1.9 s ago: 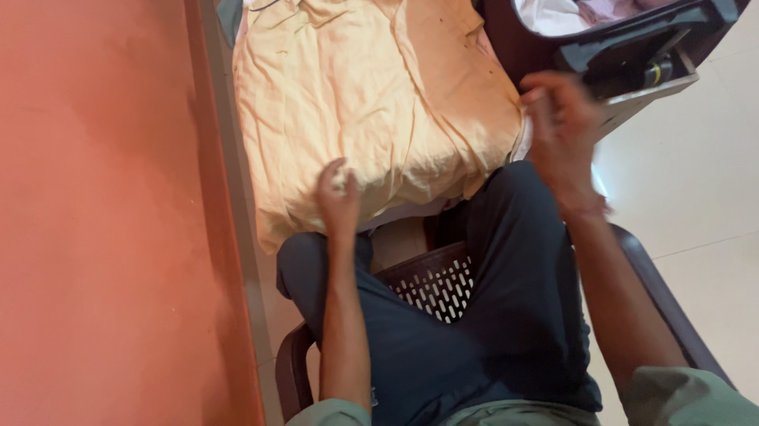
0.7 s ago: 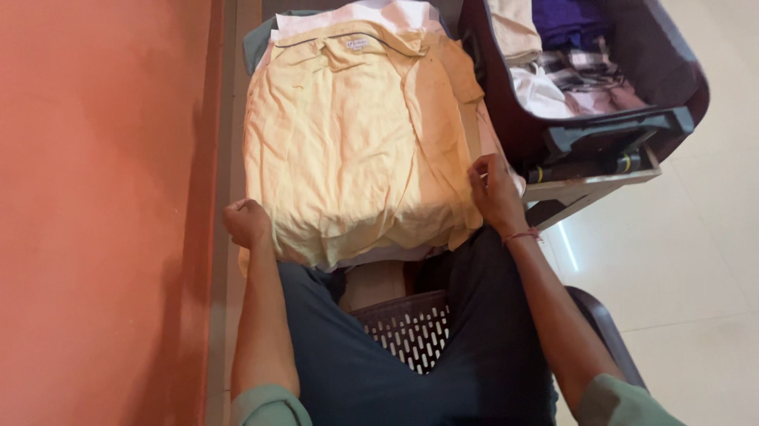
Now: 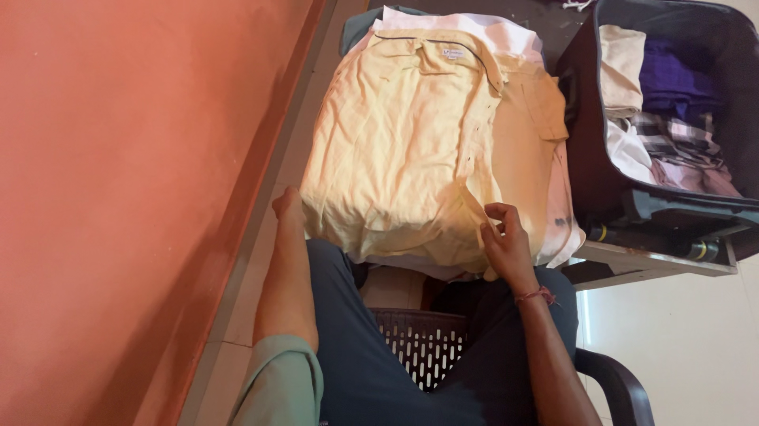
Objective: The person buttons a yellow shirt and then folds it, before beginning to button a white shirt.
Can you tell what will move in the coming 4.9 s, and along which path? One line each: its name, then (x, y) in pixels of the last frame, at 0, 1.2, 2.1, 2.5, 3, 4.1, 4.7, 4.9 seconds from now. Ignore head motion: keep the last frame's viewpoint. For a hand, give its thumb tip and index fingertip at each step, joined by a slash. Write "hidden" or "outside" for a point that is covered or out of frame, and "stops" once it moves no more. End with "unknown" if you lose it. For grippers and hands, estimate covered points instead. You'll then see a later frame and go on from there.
left hand: (292, 187)/(291, 198) (325, 128)/(325, 128) (305, 154)/(297, 150) (445, 244)/(439, 236) (436, 227)/(435, 228) (443, 271)/(444, 261) (436, 276)/(445, 269) (432, 238)/(434, 230)
right hand: (483, 225)/(490, 208) (464, 229)/(465, 230) (478, 221)/(483, 229) (488, 220)/(486, 227) (467, 237)/(469, 219) (457, 233)/(461, 226) (452, 256)/(456, 247) (455, 252)/(455, 236)

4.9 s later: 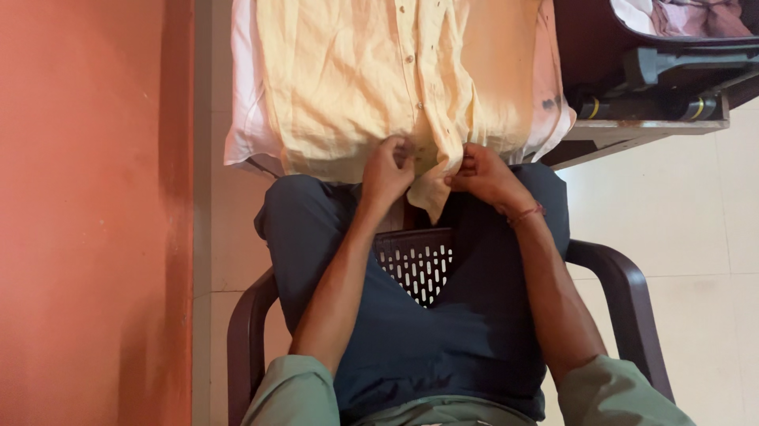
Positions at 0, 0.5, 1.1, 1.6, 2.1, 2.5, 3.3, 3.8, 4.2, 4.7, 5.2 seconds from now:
left hand: (416, 165)/(417, 154) (423, 143)/(415, 143) (423, 150)/(419, 147) (423, 149)/(421, 151) (420, 149)/(414, 147) (420, 148)/(417, 141) (422, 148)/(418, 138) (419, 150)/(418, 142) (418, 150)/(412, 143) (412, 151)/(412, 145) (409, 150)/(411, 144)
right hand: (447, 182)/(444, 161) (449, 165)/(449, 154) (440, 155)/(447, 149) (433, 158)/(435, 145) (433, 159)/(440, 142) (431, 157)/(437, 141) (439, 152)/(437, 142) (428, 157)/(431, 145) (422, 160)/(426, 144) (419, 165)/(427, 147) (416, 167)/(421, 154)

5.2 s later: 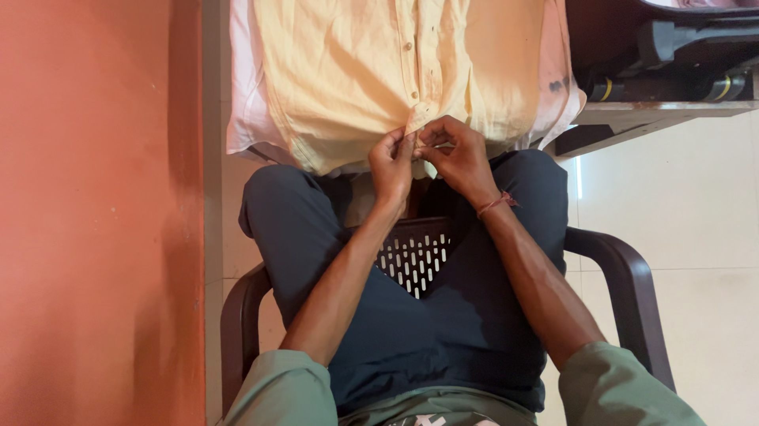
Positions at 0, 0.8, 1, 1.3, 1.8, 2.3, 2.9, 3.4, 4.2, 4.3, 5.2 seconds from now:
yellow short-sleeved shirt: (401, 45) (402, 52) (401, 54) (400, 57) stops
left hand: (412, 133)/(414, 127) (408, 156)/(400, 150) (413, 169)/(404, 152) (403, 137)/(398, 134) (403, 118)/(396, 125) (397, 116)/(395, 115) (399, 109)/(400, 118) stops
right hand: (418, 151)/(423, 138) (432, 126)/(430, 136) (422, 127)/(425, 130) (421, 129)/(426, 127) (421, 127)/(427, 125) (407, 123)/(414, 113) (409, 122)/(409, 110) (412, 120)/(413, 110) (418, 122)/(415, 111) (413, 123)/(412, 112) (404, 118)/(406, 104)

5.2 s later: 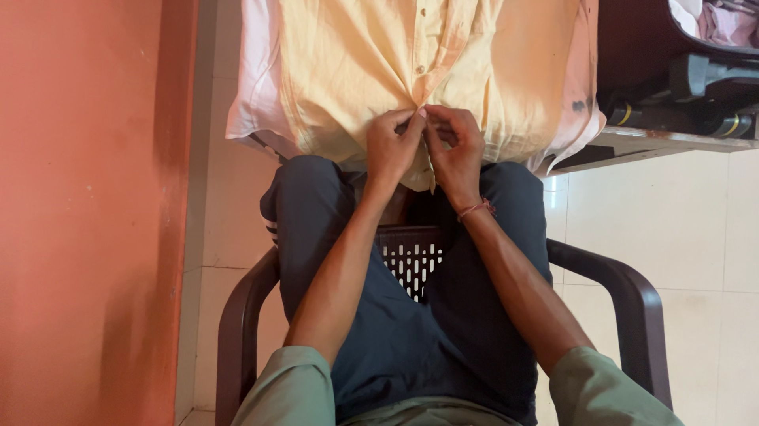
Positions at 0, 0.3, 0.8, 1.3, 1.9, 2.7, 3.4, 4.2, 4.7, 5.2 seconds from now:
yellow short-sleeved shirt: (423, 58) (422, 59) (423, 59) (424, 59) (426, 60) (424, 62) (424, 61) (445, 21) (447, 5) (436, 8)
left hand: (423, 110)/(421, 118) (420, 109)/(424, 117) (422, 112)/(424, 119) (421, 111)/(422, 124) (422, 112)/(419, 125) (417, 111)/(419, 121) (417, 113)/(421, 127) (427, 136)/(423, 135) (436, 73)/(428, 74) (431, 71)/(423, 75)
right hand: (425, 122)/(428, 106) (424, 123)/(428, 106) (428, 122)/(432, 107) (427, 121)/(430, 111) (429, 120)/(429, 112) (432, 119)/(430, 110) (430, 123)/(427, 116) (457, 71)/(455, 85) (431, 57)/(453, 69) (442, 78)/(447, 71)

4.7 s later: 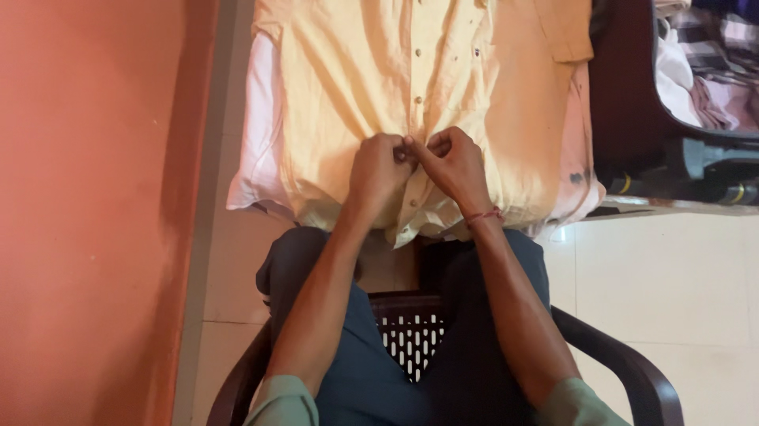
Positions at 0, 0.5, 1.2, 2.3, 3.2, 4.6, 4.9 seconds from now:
yellow short-sleeved shirt: (422, 95) (413, 96) (413, 96) (407, 100) (407, 101) (408, 96) (409, 93)
left hand: (415, 155)/(408, 155) (411, 152)/(405, 154) (410, 150)/(408, 153) (405, 143)/(403, 148) (408, 144)/(405, 154) (404, 109)/(398, 102) (404, 110)/(399, 111)
right hand: (409, 142)/(432, 149) (422, 158)/(428, 149) (425, 148)/(422, 146) (408, 149)/(410, 141) (415, 144)/(424, 137) (418, 108)/(424, 111) (413, 109)/(425, 111)

